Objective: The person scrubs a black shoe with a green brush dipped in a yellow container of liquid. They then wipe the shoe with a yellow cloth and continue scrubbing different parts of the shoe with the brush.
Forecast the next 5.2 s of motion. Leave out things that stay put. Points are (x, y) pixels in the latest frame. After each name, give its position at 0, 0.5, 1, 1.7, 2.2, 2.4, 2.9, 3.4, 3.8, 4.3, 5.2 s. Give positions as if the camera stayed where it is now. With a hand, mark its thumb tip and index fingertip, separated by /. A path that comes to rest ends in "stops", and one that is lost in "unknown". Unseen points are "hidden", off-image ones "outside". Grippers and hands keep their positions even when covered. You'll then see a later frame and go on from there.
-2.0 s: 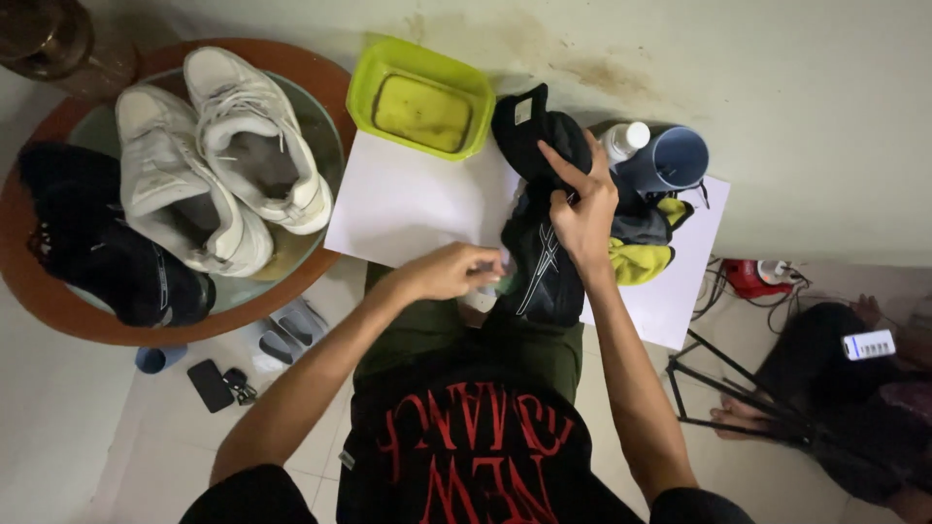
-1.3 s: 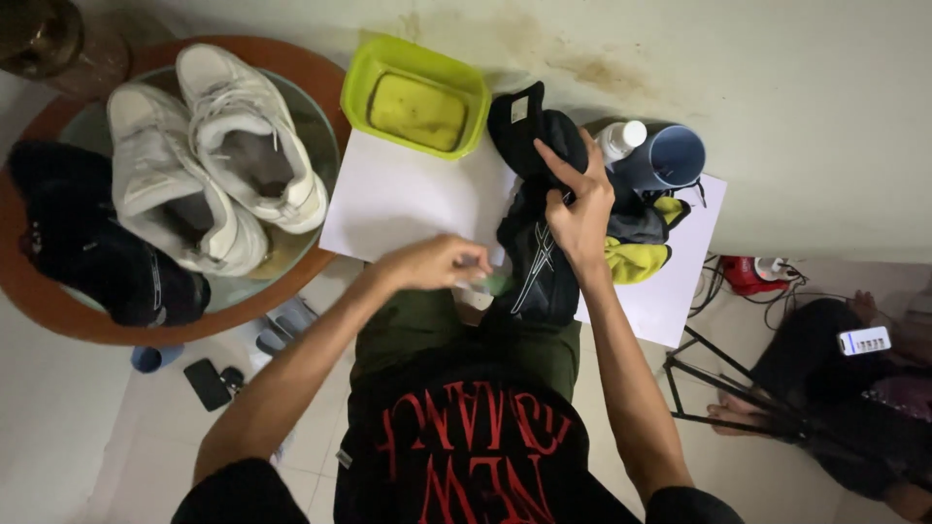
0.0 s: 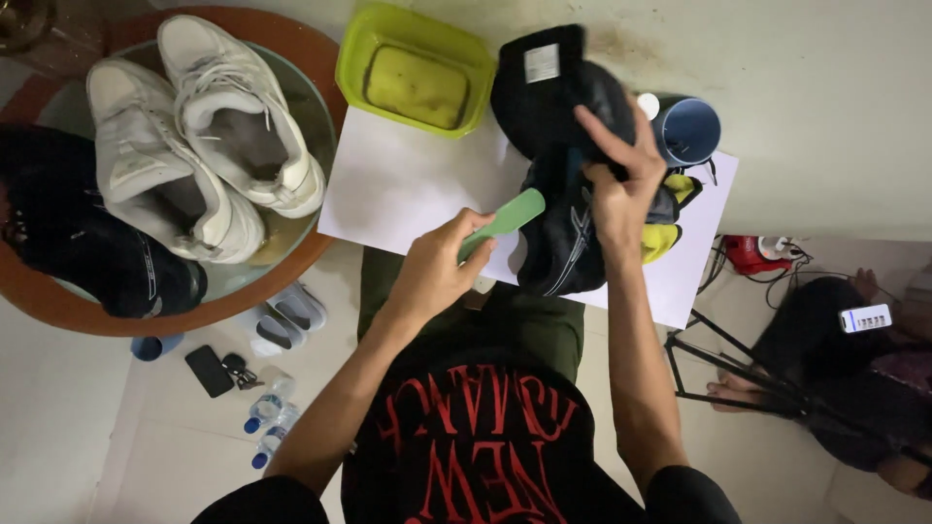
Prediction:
black shoe with white stripes: (565, 178) (544, 188) (545, 183) (544, 182) (547, 175) (542, 176) stops
green scrub brush: (502, 223) (497, 248) (493, 253) (498, 260) (487, 261) (497, 257) (394, 67) (414, 52) (417, 56) (416, 60) (410, 60)
left hand: (492, 247)/(486, 224) (503, 255)/(497, 244) (504, 263)/(499, 256) (507, 275)/(511, 261) (479, 275)/(487, 261) (513, 271)/(514, 259) (385, 82)/(386, 55) (406, 60)/(406, 36) (404, 65)/(406, 46) (401, 77)/(408, 55) (403, 79)/(406, 55)
right hand: (588, 182)/(581, 112) (567, 166)/(544, 106) (560, 164)/(538, 107) (565, 159)/(538, 104) (569, 155)/(546, 96) (564, 148)/(536, 91) (560, 154)/(539, 93) stops

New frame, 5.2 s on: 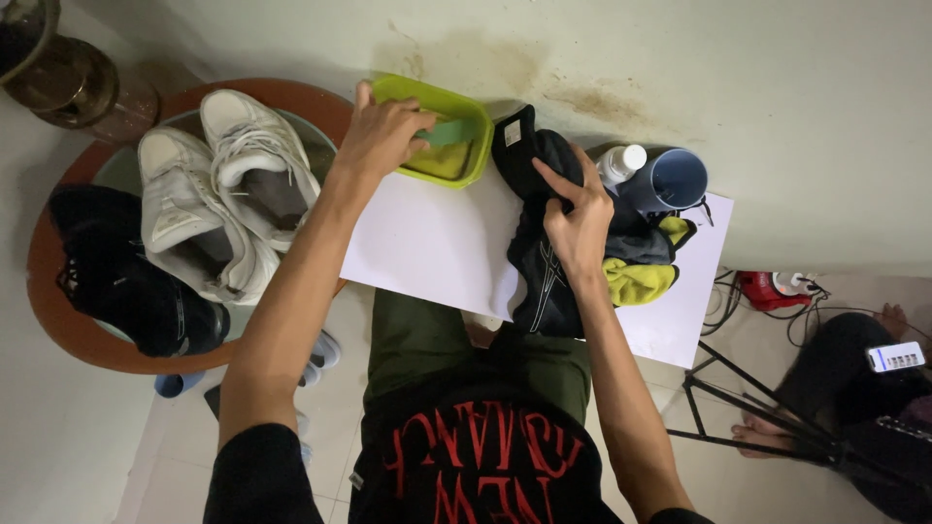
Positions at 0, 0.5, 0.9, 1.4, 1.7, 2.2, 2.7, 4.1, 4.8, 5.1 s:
green scrub brush: (431, 132) (430, 127) (428, 138) (493, 268) (509, 294) (499, 312) (490, 288) (501, 264) (509, 300) (502, 265)
left hand: (425, 148)/(428, 129) (420, 125)/(417, 129) (406, 137)/(415, 149) (484, 281)/(487, 272) (523, 297)/(520, 285) (510, 327)/(507, 316) (489, 298)/(486, 284) (504, 278)/(506, 269) (510, 316)/(519, 305) (507, 277)/(509, 265)

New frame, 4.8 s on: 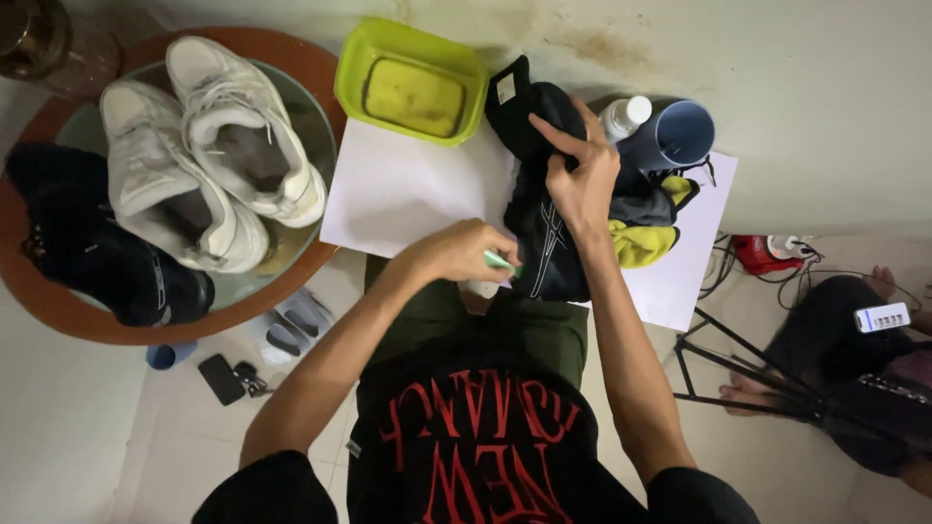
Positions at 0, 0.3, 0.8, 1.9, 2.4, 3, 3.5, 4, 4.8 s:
black shoe with white stripes: (545, 189) (544, 190) (542, 185) (545, 187) (587, 163) (585, 158) (587, 158) (574, 157) (557, 194)
green scrub brush: (499, 262) (492, 225) (494, 273) (501, 270) (482, 267) (474, 265) (491, 243) (500, 221) (507, 259)
left hand: (501, 278)/(511, 266) (497, 238)/(500, 225) (500, 286)/(503, 276) (505, 287)/(502, 275) (455, 283)/(467, 269) (455, 281)/(460, 295) (472, 258)/(474, 272) (480, 234)/(476, 235) (500, 263)/(501, 258)
right hand: (561, 169)/(534, 117) (564, 163)/(536, 113) (559, 167)/(536, 112) (565, 165)/(541, 114) (616, 174)/(637, 105) (606, 170)/(630, 107) (607, 171)/(631, 106) (594, 170)/(610, 107) (597, 173)/(577, 113)

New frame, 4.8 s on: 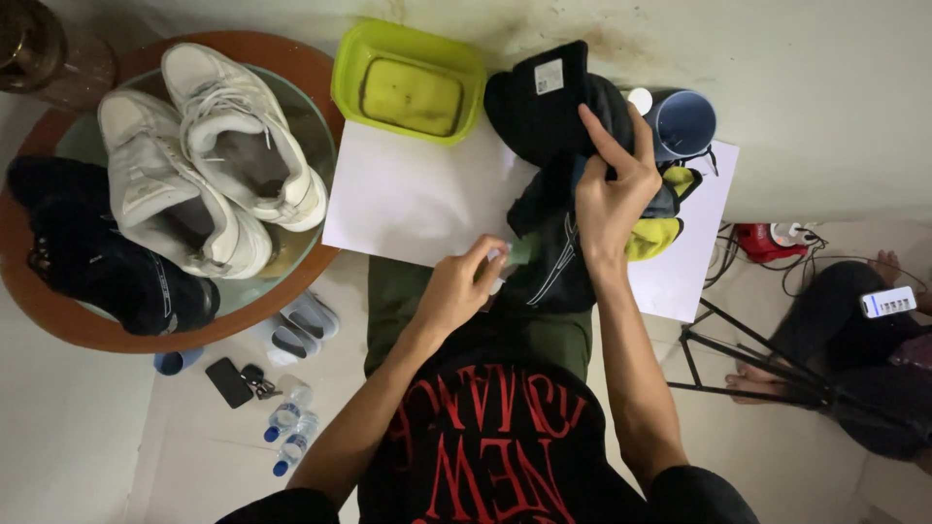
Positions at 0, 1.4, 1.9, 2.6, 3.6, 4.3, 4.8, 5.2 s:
black shoe with white stripes: (562, 189) (561, 195) (560, 193) (555, 197) (545, 196) stops
green scrub brush: (511, 255) (509, 232) (507, 208) (514, 198) (512, 205) (509, 205) (512, 194) (507, 209)
left hand: (504, 259)/(506, 254) (509, 249)/(494, 244) (504, 224)/(484, 219) (511, 216)/(493, 215) (502, 221)/(495, 223) (500, 220)/(490, 223) (501, 213)/(495, 209) (494, 233)/(487, 236)
right hand: (603, 167)/(582, 107) (594, 164)/(569, 109) (593, 162)/(574, 107) (588, 164)/(568, 110) (567, 159)/(540, 109) stops

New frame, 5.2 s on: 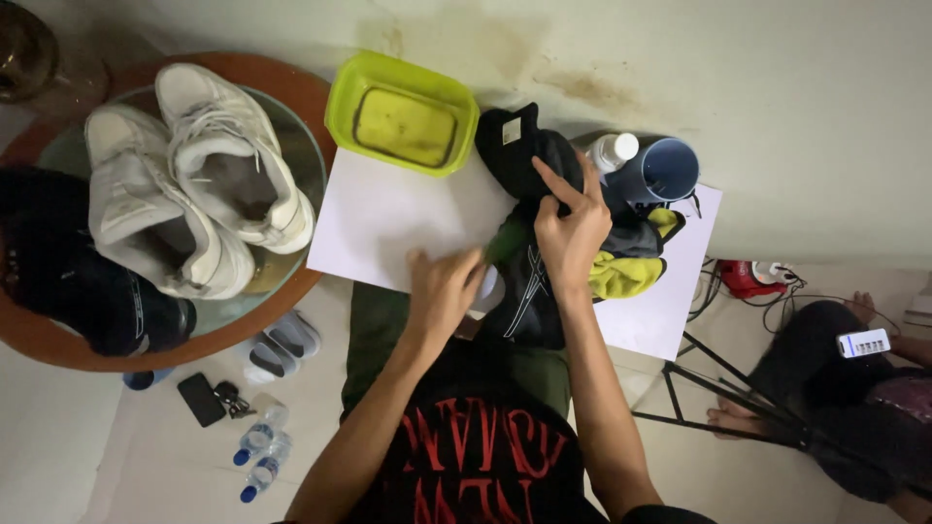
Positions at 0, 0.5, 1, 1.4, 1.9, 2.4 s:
green scrub brush: (499, 245) (496, 251) (502, 249) (504, 251) (514, 230) (496, 264)
left hand: (487, 267)/(480, 270) (493, 263)/(486, 259) (495, 269)/(490, 244) (502, 272)/(495, 247) (505, 245)/(499, 236) (485, 283)/(470, 279)

